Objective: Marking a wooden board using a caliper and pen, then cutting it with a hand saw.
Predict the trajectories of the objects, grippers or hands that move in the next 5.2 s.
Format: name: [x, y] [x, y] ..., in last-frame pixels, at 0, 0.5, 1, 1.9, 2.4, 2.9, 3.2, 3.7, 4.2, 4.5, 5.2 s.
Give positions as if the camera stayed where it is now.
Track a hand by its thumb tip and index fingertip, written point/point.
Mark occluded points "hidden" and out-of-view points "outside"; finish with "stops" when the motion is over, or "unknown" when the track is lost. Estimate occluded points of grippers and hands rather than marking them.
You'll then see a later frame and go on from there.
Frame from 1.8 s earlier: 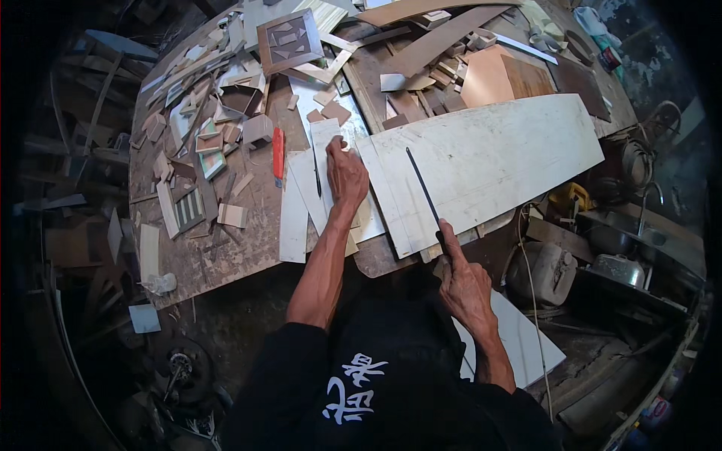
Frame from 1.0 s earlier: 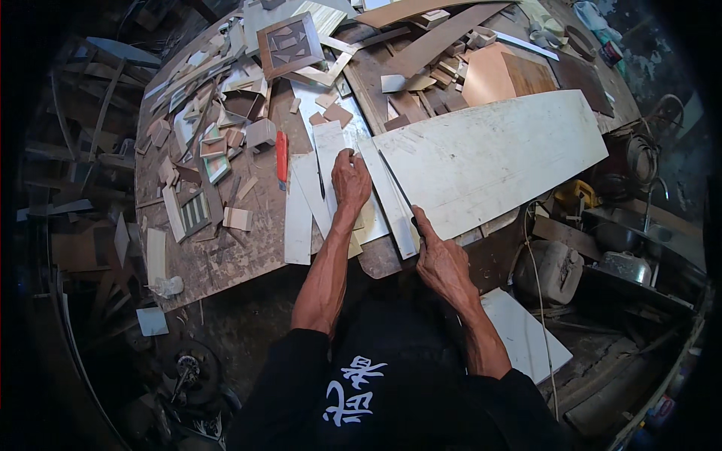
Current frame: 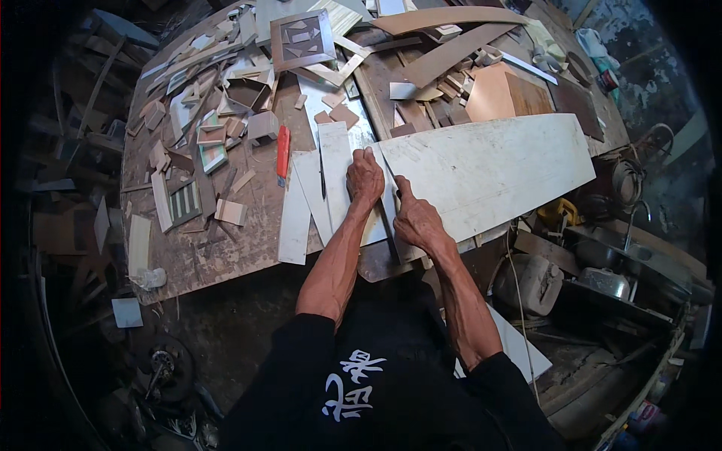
right hand: [405, 214]/[401, 177] [417, 242]/[413, 199] [417, 236]/[409, 199] [414, 215]/[408, 179] [416, 228]/[408, 193] [413, 227]/[407, 198] [416, 227]/[404, 193] [414, 224]/[406, 194] [411, 206]/[404, 176] [414, 214]/[406, 183] [417, 222]/[407, 189]

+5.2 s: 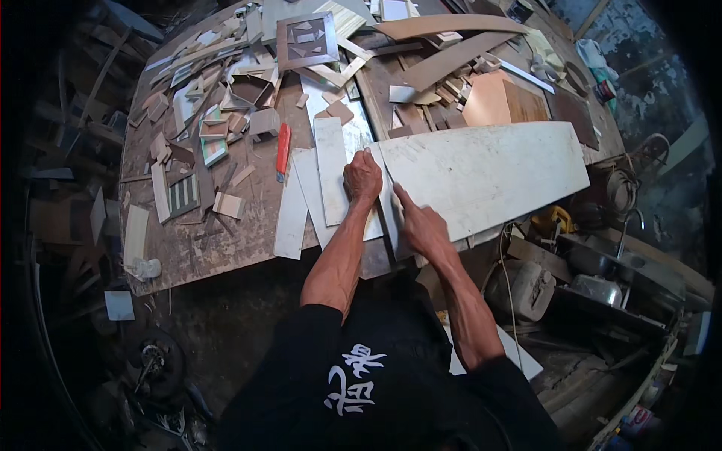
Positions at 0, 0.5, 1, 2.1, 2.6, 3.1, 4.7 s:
thin hand saw with black handle: [394, 186] [392, 185] [397, 196] [398, 197] [394, 190] [397, 197] [398, 202]
right hand: [410, 221]/[401, 189] [405, 212]/[398, 182] [413, 234]/[403, 201] [413, 237]/[406, 202] [408, 222]/[402, 187] [407, 227]/[402, 199] [411, 239]/[405, 205]

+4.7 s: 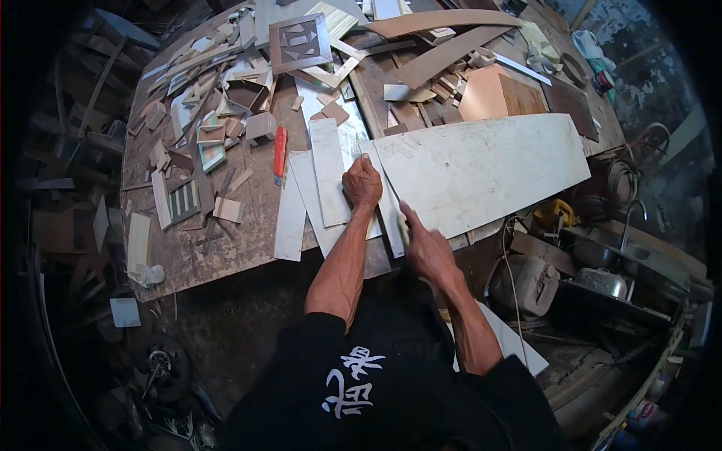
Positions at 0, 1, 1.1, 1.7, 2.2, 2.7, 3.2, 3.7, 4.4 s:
left hand: [366, 153]/[368, 168] [366, 163]/[367, 177] [376, 160]/[375, 175] [368, 163]/[370, 175] [374, 161]/[375, 173] [376, 160]/[376, 169] [369, 162]/[370, 173] [353, 167]/[353, 169] [161, 278]/[151, 293]
right hand: [413, 237]/[407, 204] [418, 250]/[411, 214] [412, 221]/[407, 185] [415, 229]/[404, 201] [413, 217]/[405, 187] [413, 214]/[405, 183] [415, 233]/[408, 206] [420, 240]/[413, 205] [422, 234]/[417, 204]

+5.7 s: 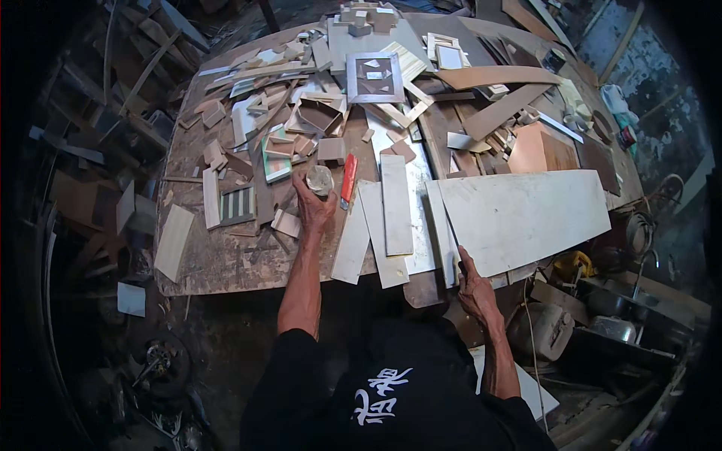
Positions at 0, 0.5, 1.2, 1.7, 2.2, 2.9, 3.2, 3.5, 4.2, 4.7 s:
thin hand saw with black handle: [458, 244] [458, 244] [456, 245] [456, 245] [458, 245] [451, 245] [457, 250] [459, 254] [465, 257] [460, 248]
clear plastic cup: [319, 180] [322, 174] [333, 179] [330, 174] [338, 177] stops
left hand: [329, 191]/[298, 169] [331, 187]/[295, 165] [340, 190]/[301, 172] [338, 183]/[301, 163] [344, 198]/[332, 192] [433, 216]/[422, 221] [432, 215]/[429, 221] [433, 217]/[431, 225] stops
right hand: [463, 278]/[464, 249] [463, 279]/[464, 248] [462, 281]/[464, 247] [460, 280]/[463, 247] [465, 280]/[466, 247] [453, 280]/[459, 243] [462, 285]/[464, 249] [466, 287]/[467, 256] [474, 288]/[471, 259] [467, 280]/[467, 247]

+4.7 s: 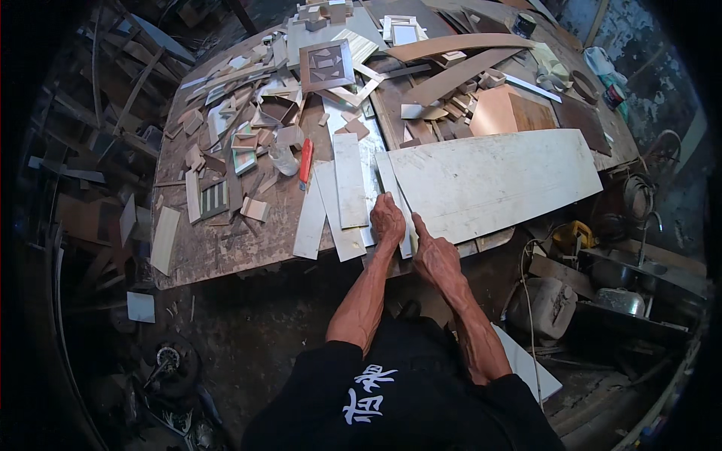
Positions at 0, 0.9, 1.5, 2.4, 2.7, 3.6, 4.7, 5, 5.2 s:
right hand: [424, 248]/[422, 215] [420, 235]/[418, 204] [420, 257]/[415, 223] [420, 248]/[413, 215] [420, 252]/[414, 221] [418, 233]/[411, 205] [423, 247]/[416, 218] [419, 242]/[425, 216] [417, 240]/[427, 245]

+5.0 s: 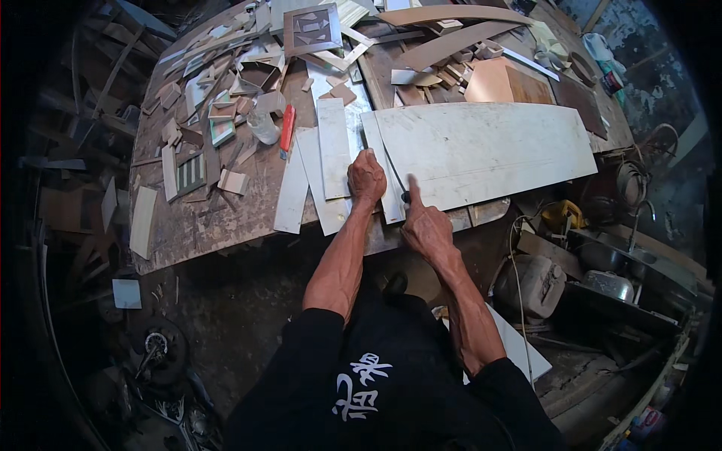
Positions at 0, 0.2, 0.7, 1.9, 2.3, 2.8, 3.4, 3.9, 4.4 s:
thin hand saw with black handle: [403, 189] [404, 191] [405, 198] [402, 179] [402, 180] [404, 201] [405, 203] [405, 183] [404, 207]
right hand: [412, 215]/[418, 187] [409, 212]/[420, 218] [410, 216]/[420, 224] [406, 191]/[415, 199] [406, 194]/[415, 201] [409, 220]/[419, 226] [410, 223]/[420, 226] [410, 202]/[419, 208] [406, 220]/[417, 227]

